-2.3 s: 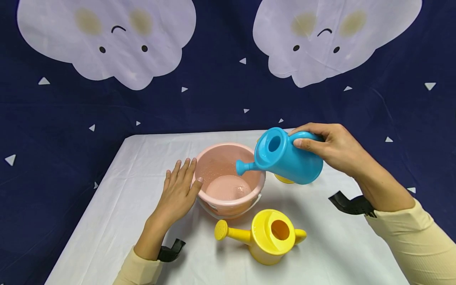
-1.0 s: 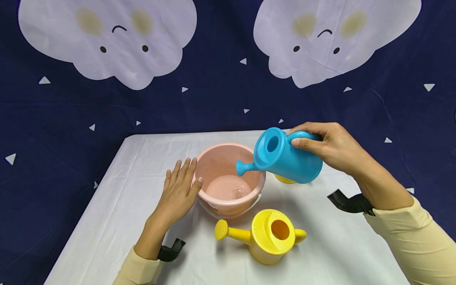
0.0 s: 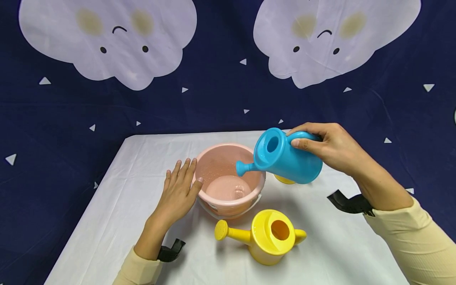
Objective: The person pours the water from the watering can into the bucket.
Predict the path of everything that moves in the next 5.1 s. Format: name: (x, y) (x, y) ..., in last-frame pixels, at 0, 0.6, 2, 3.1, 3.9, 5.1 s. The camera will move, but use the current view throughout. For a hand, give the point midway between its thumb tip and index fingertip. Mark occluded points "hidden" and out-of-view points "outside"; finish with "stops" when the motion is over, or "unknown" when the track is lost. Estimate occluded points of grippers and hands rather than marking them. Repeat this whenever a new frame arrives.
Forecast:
blue watering can: (287, 157) (287, 158) (288, 158) (289, 159) (295, 158) (302, 159)

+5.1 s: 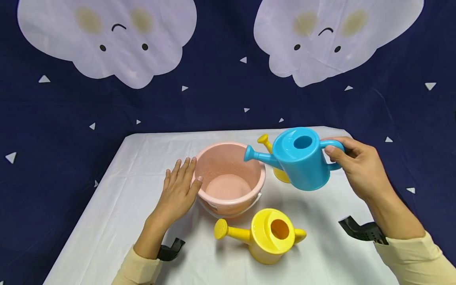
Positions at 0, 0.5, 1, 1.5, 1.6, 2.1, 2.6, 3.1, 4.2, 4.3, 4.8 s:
blue watering can: (302, 158) (306, 161) (311, 166) (314, 169) (314, 170) (314, 173) (313, 179) (310, 185) (304, 195) stops
right hand: (325, 146) (330, 150) (338, 158) (343, 164) (343, 164) (342, 171) (340, 178) (336, 185) (328, 194) (328, 194) (325, 196)

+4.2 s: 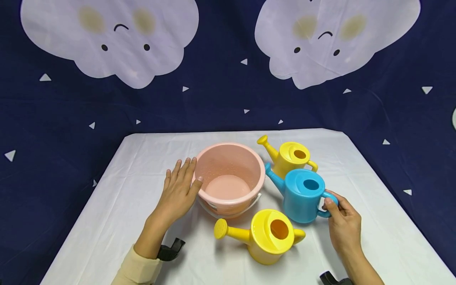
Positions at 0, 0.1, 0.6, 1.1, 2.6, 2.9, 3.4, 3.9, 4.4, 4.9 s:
right hand: (327, 195) (327, 195) (324, 197) (323, 201) (316, 205) (319, 203) (327, 191) (325, 176) (321, 167) (318, 164)

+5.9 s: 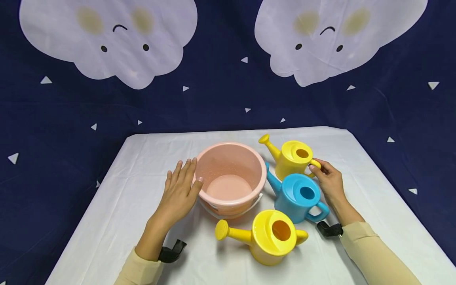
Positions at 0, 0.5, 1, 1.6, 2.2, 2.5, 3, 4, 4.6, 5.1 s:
yellow watering can: (293, 160) (293, 160) (293, 160) (297, 161) (299, 162) (300, 162) (303, 163) (314, 160) (319, 152) (323, 148)
right hand: (313, 162) (311, 162) (312, 163) (316, 163) (318, 162) (318, 162) (322, 162) (334, 155) (342, 147) (347, 142)

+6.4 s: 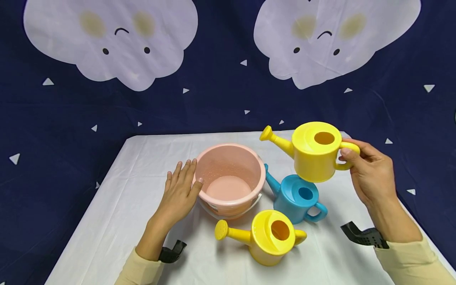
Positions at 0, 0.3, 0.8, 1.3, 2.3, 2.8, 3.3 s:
yellow watering can: (316, 152) (312, 154) (307, 160) (303, 164) (296, 170) stops
right hand: (343, 145) (339, 148) (333, 152) (328, 155) (319, 158) (316, 158) (313, 158)

